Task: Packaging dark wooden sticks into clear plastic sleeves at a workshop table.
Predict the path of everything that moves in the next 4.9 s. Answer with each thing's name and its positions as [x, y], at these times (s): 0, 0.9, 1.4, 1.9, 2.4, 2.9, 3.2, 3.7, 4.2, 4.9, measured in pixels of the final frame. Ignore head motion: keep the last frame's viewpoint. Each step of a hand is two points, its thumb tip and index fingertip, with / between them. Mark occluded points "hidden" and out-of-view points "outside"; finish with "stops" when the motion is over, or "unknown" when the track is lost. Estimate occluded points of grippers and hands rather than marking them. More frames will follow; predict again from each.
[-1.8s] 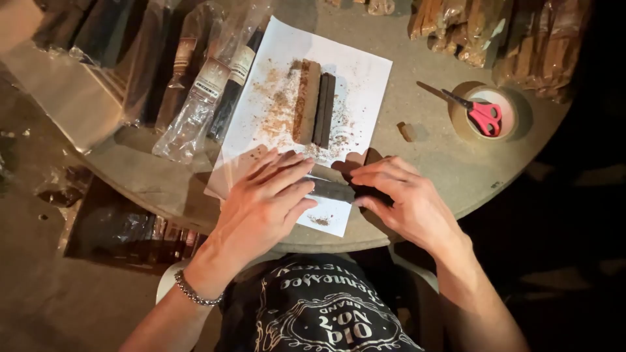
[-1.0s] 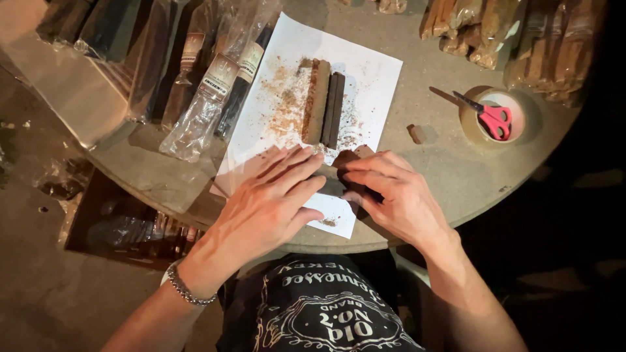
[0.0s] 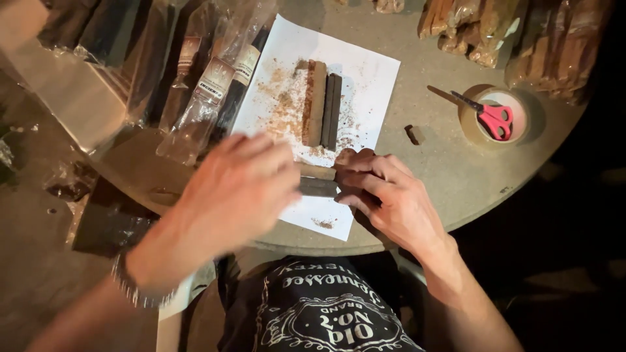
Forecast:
short bundle of dark and tan sticks: [316, 181] [311, 185] [308, 189] [298, 187] [298, 192] [299, 188] [293, 192] stops
long bundle of dark and tan sticks: [322, 106] [322, 106] [322, 106] [322, 106] [322, 106] [322, 106] [322, 106] [322, 106] [322, 106] [328, 124]
clear plastic sleeve: [299, 182] [301, 186] [290, 189] [278, 191] [276, 198] [278, 189] [280, 193] [273, 192] [276, 193] [279, 194]
left hand: [300, 195]/[296, 182] [301, 190]/[301, 190] [305, 213]/[307, 194] [300, 162]/[311, 150] [308, 164]/[316, 151] [292, 205]/[284, 171] [281, 219]/[281, 207] [290, 223]/[279, 199] [287, 223]/[280, 205] [288, 217]/[283, 206]
right hand: [341, 201]/[342, 180] [331, 187]/[327, 179] [330, 199]/[332, 191] [321, 208]/[329, 190] [319, 208]/[328, 189] [349, 186]/[332, 168] [324, 201]/[293, 183] [308, 204]/[285, 175] [309, 174]/[283, 164] [351, 132]/[324, 105]

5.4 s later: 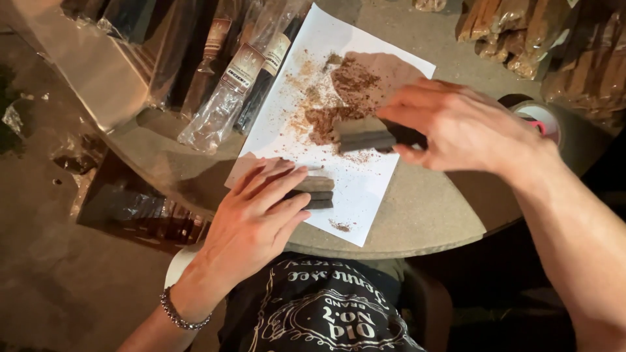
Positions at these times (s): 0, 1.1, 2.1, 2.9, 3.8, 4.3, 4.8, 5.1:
short bundle of dark and tan sticks: [317, 192] [307, 195] [302, 199] [299, 197] [285, 191] [285, 185] [281, 187] [279, 188]
long bundle of dark and tan sticks: [374, 134] [363, 191] [357, 195] [351, 196] [348, 196] [346, 192] [346, 195] [342, 192]
clear plastic sleeve: [306, 191] [299, 193] [295, 197] [295, 195] [283, 184] [280, 175] [298, 188] [309, 198]
left hand: [312, 212]/[307, 198] [308, 219]/[301, 201] [311, 225]/[303, 209] [310, 224]/[301, 201] [288, 205]/[292, 211] [299, 206]/[294, 206] [303, 203]/[299, 214] [310, 214]/[302, 217]
right hand: [396, 154]/[373, 114] [392, 209]/[374, 171] [386, 217]/[368, 181] [361, 214]/[355, 177] [371, 215]/[358, 175] [365, 214]/[359, 178] [359, 215]/[353, 180] [352, 208]/[342, 178]

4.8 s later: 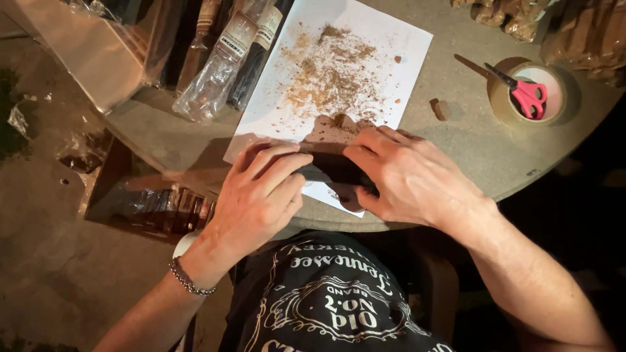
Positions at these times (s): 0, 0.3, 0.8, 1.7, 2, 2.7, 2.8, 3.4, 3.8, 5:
short bundle of dark and tan sticks: [275, 158] [272, 158] [268, 159] [268, 159] [268, 159] [268, 159] [268, 159] [268, 159] [268, 159] [251, 154]
long bundle of dark and tan sticks: [342, 168] [337, 164] [337, 165] [341, 160] [337, 162] [339, 162] [338, 163] [326, 164] stops
clear plastic sleeve: [293, 161] [304, 170] [282, 165] [298, 174] [294, 172] [279, 164] [275, 166] [265, 160] [263, 153] [260, 154]
left hand: [299, 176]/[296, 186] [306, 186]/[299, 189] [273, 159]/[278, 148] [317, 136]/[322, 126] [310, 132]/[304, 119] [288, 159]/[286, 154] [297, 160]/[289, 154] [294, 189]/[292, 192] [289, 181]/[304, 173] [300, 181]/[285, 199]
right hand: [357, 187]/[349, 153] [348, 180]/[338, 150] [355, 187]/[356, 150] [352, 181]/[357, 149] [351, 181]/[352, 150] [348, 180]/[352, 150] [347, 182]/[352, 149] [350, 187]/[354, 157] [351, 182]/[352, 155] [335, 182]/[337, 149]

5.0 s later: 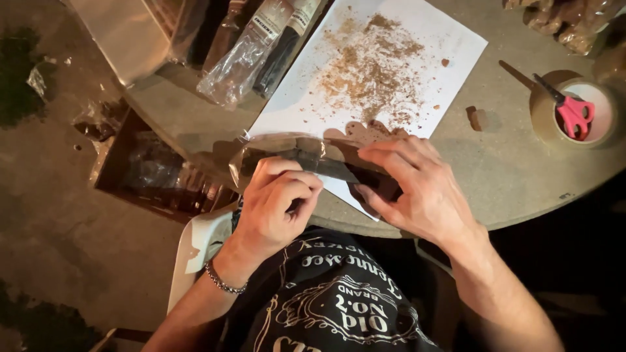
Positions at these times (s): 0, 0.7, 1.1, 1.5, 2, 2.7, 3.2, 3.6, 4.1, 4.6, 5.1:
short bundle of dark and tan sticks: [274, 150] [239, 162] [287, 167] [267, 163] [275, 160] [289, 168] [283, 159] [279, 159] [278, 157] [273, 154] [274, 152]
long bundle of dark and tan sticks: [347, 165] [328, 162] [396, 176] [335, 160] [336, 162] [347, 163] [342, 159] [340, 159] [337, 158] stops
clear plastic sleeve: [282, 150] [262, 158] [308, 163] [300, 163] [311, 162] [314, 165] [314, 158] [313, 159] [311, 157] [305, 154] [311, 153]
left hand: [320, 182]/[303, 200] [332, 190]/[311, 200] [386, 189]/[380, 200] [387, 194]/[378, 199] [286, 196]/[276, 163] [292, 188]/[288, 154] [282, 183]/[291, 137] [272, 176]/[289, 132] [277, 177]/[285, 129] [274, 174]/[278, 126] [277, 172]/[284, 120]
right hand: [357, 187]/[363, 153] [366, 180]/[361, 145] [410, 195]/[420, 162] [397, 171]/[389, 147] [409, 174]/[385, 176] [416, 166]/[406, 167] [404, 201]/[409, 160] [387, 206]/[409, 168] [397, 179]/[404, 169] [405, 167]/[406, 169] [425, 175]/[430, 172]

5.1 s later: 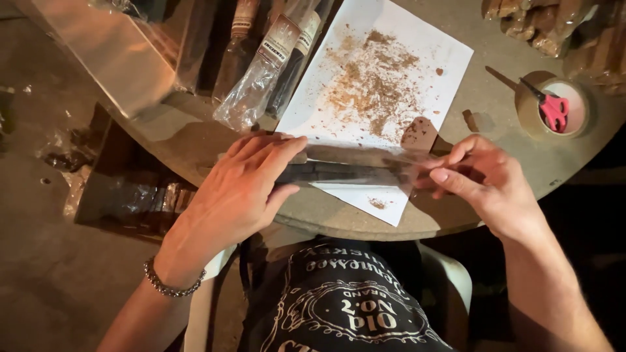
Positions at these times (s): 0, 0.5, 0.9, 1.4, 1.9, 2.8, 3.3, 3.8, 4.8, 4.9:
short bundle of dark and tan sticks: [295, 169] [295, 164] [300, 157] [299, 150] [297, 144] [296, 142] [290, 139] stops
long bundle of dark and tan sticks: [353, 165] [356, 162] [361, 156] [362, 156] [362, 147] [362, 144] [355, 139] [355, 137] [358, 133] [360, 135]
clear plastic sleeve: [330, 166] [335, 165] [342, 160] [343, 160] [343, 151] [341, 148] [336, 143] [334, 138] [342, 136] [343, 136]
left hand: [299, 188]/[303, 137] [284, 186]/[280, 184] [281, 174]/[277, 195] [280, 176]/[276, 198] [294, 176]/[283, 179] [273, 161]/[291, 164] [275, 159]/[278, 159] [267, 146]/[269, 148] [268, 138]/[274, 131] [267, 138]/[274, 132]
right hand: [437, 176]/[442, 172] [377, 199]/[379, 184] [381, 193]/[390, 174] [401, 183]/[396, 188] [399, 175]/[398, 172] [363, 195]/[368, 169] [383, 166]/[381, 157] [389, 151]/[382, 146] [353, 196]/[323, 184] [315, 223]/[302, 180]

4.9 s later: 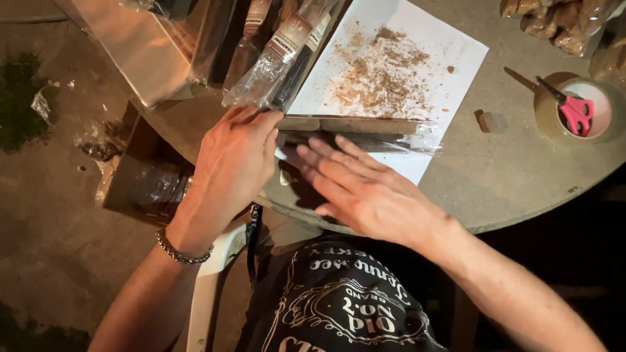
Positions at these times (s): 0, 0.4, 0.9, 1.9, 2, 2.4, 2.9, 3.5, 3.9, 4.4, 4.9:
left hand: [271, 130]/[279, 125] [268, 128]/[278, 118] [120, 162]/[124, 152] [237, 194]/[239, 218] [232, 197]/[224, 234] [304, 145]/[298, 162] [297, 132]/[267, 152] [288, 137]/[238, 138] [286, 165]/[307, 142] [271, 166]/[289, 138] [325, 150]/[330, 130]
right hand: [313, 215]/[302, 172] [333, 212]/[309, 154] [330, 205]/[302, 148] [333, 200]/[303, 147] [332, 201]/[304, 148] [333, 204]/[306, 144] [333, 200]/[304, 145] [334, 195]/[307, 150] [332, 194]/[306, 145] [330, 196]/[304, 149] [468, 128]/[472, 111]

